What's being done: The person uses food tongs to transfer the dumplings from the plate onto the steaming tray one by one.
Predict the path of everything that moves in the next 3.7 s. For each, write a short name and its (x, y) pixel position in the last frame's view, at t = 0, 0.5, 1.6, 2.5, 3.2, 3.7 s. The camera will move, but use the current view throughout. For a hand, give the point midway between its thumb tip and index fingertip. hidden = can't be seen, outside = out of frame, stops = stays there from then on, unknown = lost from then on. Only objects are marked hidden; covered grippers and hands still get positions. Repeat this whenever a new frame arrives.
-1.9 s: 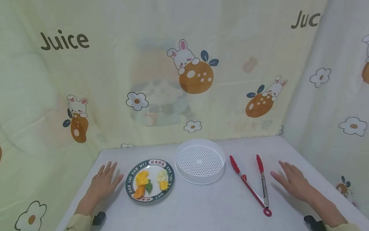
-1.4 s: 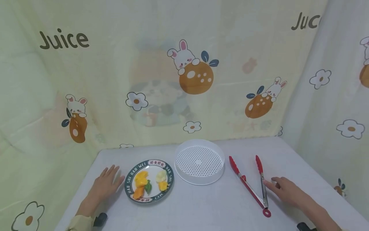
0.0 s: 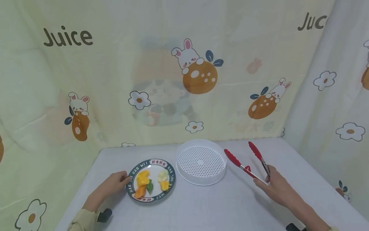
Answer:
red-tipped metal food tongs: (258, 169) (233, 172) (189, 188) (184, 187) (184, 186) (185, 180)
yellow dumpling: (165, 185) (165, 185) (165, 185) (164, 184) (165, 182) (166, 174)
right hand: (263, 172) (241, 175) (199, 192) (193, 192) (193, 191) (195, 184)

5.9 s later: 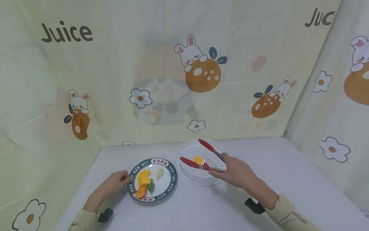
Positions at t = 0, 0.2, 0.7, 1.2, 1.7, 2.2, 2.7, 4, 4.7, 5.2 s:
red-tipped metal food tongs: (211, 160) (208, 160) (200, 164) (187, 172) (181, 177) (178, 181) (177, 182) (178, 173) (189, 169) (203, 162)
pale white dumpling: (160, 173) (160, 173) (160, 173) (160, 173) (160, 173) (160, 173) (158, 173) (163, 166) (175, 161) (188, 153)
right hand: (221, 163) (217, 162) (209, 165) (196, 175) (190, 180) (186, 182) (186, 186) (187, 179) (199, 175) (211, 167)

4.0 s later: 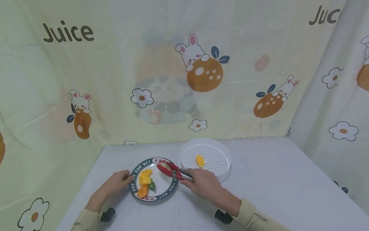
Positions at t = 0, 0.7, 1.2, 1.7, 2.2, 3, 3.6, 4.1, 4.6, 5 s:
red-tipped metal food tongs: (179, 173) (191, 169) (204, 162) (219, 159) (221, 161) (221, 153) (211, 158) (194, 172) (180, 185) (177, 187)
pale white dumpling: (164, 166) (176, 161) (190, 153) (207, 152) (209, 154) stops
right hand: (189, 179) (200, 175) (212, 166) (226, 165) (230, 167) (229, 159) (220, 162) (203, 174) (190, 188) (186, 190)

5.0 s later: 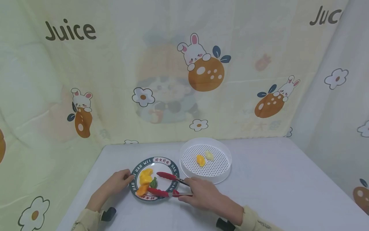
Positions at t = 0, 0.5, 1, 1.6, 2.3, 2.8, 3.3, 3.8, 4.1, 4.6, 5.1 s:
red-tipped metal food tongs: (178, 187) (177, 186) (178, 181) (183, 176) (201, 167) (210, 161) (207, 162) (207, 163) (207, 162) (208, 152) (198, 158)
green dumpling: (153, 184) (154, 183) (154, 176) (160, 170) (178, 158) (190, 154) (188, 158) stops
right hand: (187, 189) (187, 190) (189, 186) (193, 180) (211, 169) (220, 164) (216, 165) (216, 164) (215, 164) (217, 156) (207, 161)

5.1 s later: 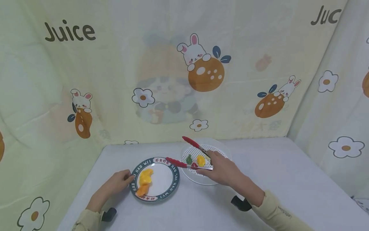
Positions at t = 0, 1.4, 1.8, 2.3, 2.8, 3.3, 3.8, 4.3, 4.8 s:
red-tipped metal food tongs: (198, 158) (173, 188) (172, 190) (172, 190) (176, 185) (178, 181) (187, 176) (210, 160) (211, 154)
orange dumpling: (143, 190) (148, 185) (150, 184) (150, 183) (153, 178) (155, 172) (163, 167) (188, 151) (195, 148)
right hand: (207, 161) (182, 191) (182, 194) (182, 194) (186, 190) (189, 187) (197, 181) (218, 164) (221, 159)

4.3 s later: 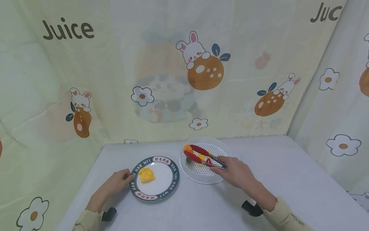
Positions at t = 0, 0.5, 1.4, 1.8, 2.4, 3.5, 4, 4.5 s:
red-tipped metal food tongs: (209, 158) (211, 152) (214, 150) (214, 144) (199, 156) (169, 184) (172, 181) (174, 179)
yellow dumpling: (148, 177) (148, 177) (148, 177) (148, 177) (148, 177) (148, 177) (153, 174) (156, 172)
right hand: (218, 163) (220, 158) (222, 156) (221, 149) (208, 161) (177, 186) (181, 185) (184, 183)

